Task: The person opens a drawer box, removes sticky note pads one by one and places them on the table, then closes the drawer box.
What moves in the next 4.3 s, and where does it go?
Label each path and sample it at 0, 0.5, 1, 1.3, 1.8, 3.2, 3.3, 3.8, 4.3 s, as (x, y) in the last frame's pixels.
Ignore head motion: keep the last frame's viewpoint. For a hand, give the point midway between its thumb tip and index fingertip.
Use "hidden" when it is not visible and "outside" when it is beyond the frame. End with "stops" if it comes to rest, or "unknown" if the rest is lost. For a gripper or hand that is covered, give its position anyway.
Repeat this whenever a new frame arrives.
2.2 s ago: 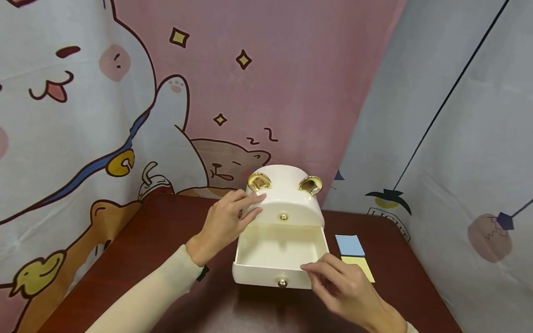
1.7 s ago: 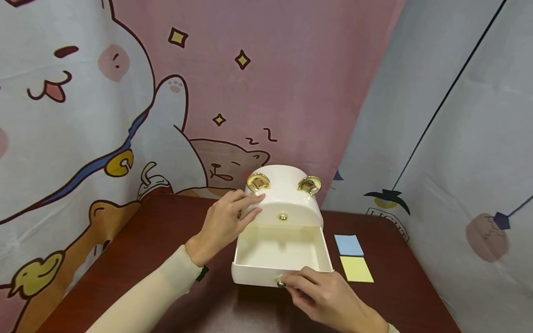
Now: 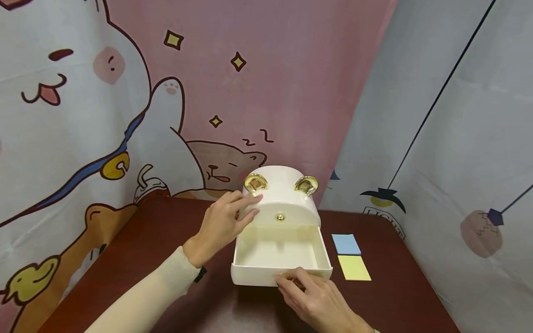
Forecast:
white rectangular drawer with gold knob: (280, 259) (280, 258) (281, 253) (281, 252) (281, 248) (279, 241) stops
right hand: (283, 286) (284, 284) (285, 276) (285, 271) (285, 266) (283, 251) (283, 250) (283, 246) (283, 243)

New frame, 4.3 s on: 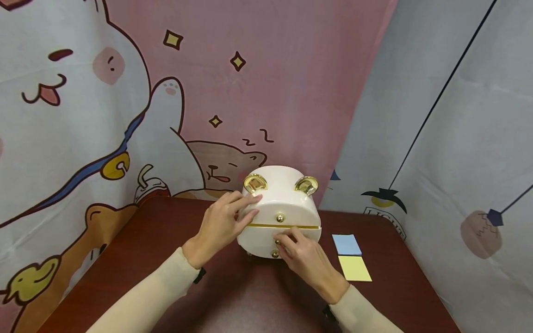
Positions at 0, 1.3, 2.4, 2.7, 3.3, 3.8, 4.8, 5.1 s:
right hand: (283, 243) (283, 240) (282, 250) (281, 253) (279, 256) stops

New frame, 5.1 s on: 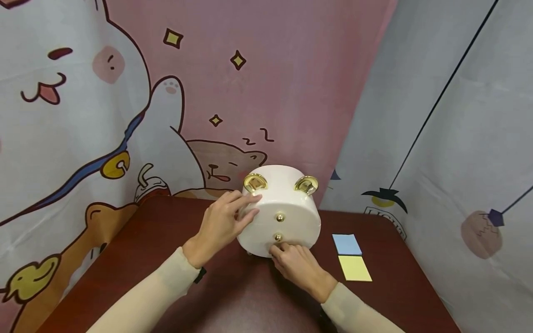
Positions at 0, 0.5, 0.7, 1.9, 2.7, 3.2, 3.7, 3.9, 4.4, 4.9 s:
white curved drawer with gold knob: (269, 252) (269, 251) (269, 251) (271, 252) (276, 255) (277, 258) (277, 260) stops
right hand: (280, 257) (280, 257) (280, 257) (280, 260) (281, 268) (281, 273) (282, 278) (282, 279) (283, 282) (283, 286)

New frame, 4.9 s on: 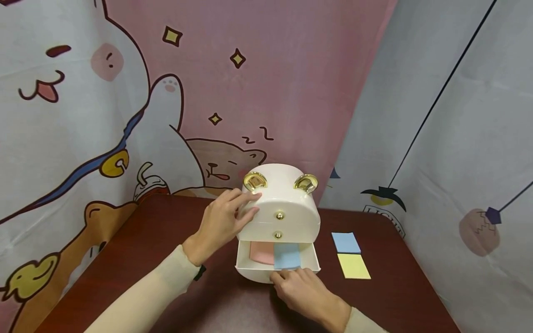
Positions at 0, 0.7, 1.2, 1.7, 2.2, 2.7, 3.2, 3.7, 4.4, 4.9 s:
white curved drawer with gold knob: (277, 262) (277, 264) (277, 267) (277, 267) (277, 269) (277, 271) stops
right hand: (283, 284) (284, 290) (285, 295) (283, 298) (284, 300) (286, 305) (285, 310) (282, 311) (277, 279) (268, 265)

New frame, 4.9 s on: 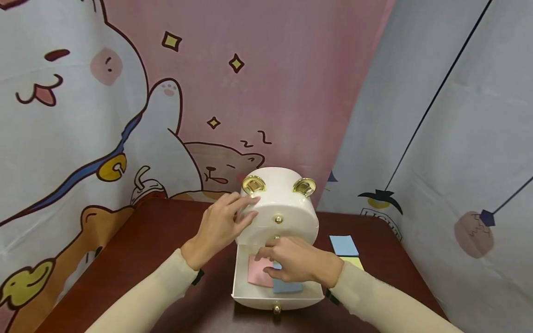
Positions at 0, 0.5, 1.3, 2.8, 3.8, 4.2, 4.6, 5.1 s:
pink sticky note pad: (260, 272) (260, 272) (259, 274) (259, 276) (268, 267) (274, 262) (288, 255) (306, 246)
right hand: (267, 268) (263, 273) (258, 276) (256, 281) (263, 270) (271, 266) (283, 259) (302, 248)

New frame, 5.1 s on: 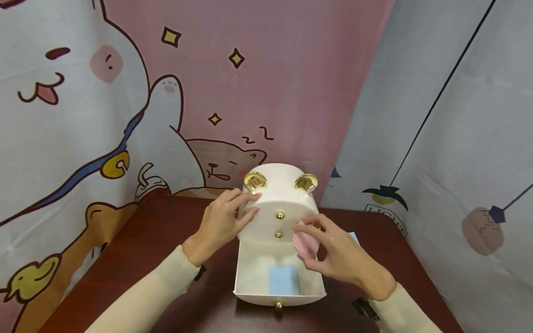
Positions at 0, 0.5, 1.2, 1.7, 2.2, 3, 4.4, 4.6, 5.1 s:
pink sticky note pad: (306, 243) (323, 236) (345, 231) (355, 230) (363, 231) (369, 236) stops
right hand: (303, 245) (323, 238) (345, 230) (356, 228) (365, 228) (373, 234) stops

